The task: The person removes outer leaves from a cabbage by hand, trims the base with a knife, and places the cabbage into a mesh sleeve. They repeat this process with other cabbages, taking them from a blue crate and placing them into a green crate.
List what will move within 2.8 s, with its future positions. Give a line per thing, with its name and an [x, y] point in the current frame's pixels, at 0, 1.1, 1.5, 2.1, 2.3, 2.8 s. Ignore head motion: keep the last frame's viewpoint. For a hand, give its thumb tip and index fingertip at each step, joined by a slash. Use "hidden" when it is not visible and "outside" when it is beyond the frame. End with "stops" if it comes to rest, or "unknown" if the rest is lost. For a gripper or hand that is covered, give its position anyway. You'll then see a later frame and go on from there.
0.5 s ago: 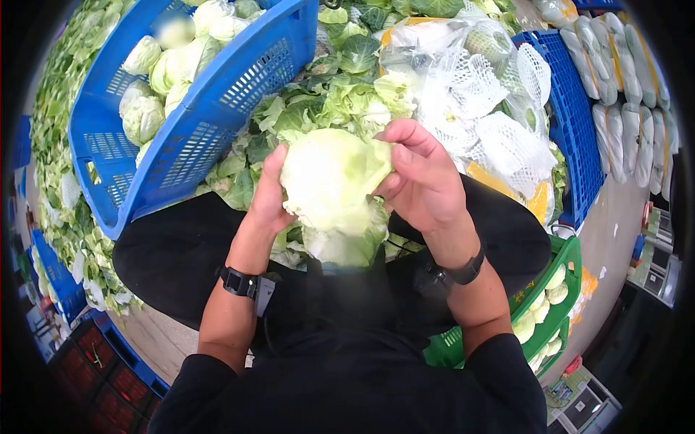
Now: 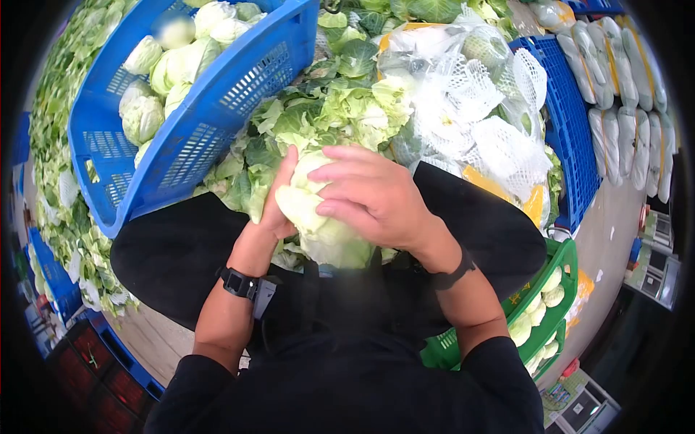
pale green cabbage: [318, 195] [343, 163] [307, 167] [320, 206] [328, 191] [305, 173]
left hand: [290, 147]/[338, 159] [265, 145]/[318, 137] [260, 142]/[306, 136] [267, 150]/[333, 160] [274, 163]/[325, 159] [241, 149]/[306, 134]
right hand: [327, 212]/[322, 177] [396, 119]/[375, 112] [342, 151]/[341, 129] [333, 196]/[322, 148] [340, 171]/[334, 141] [396, 118]/[384, 101]

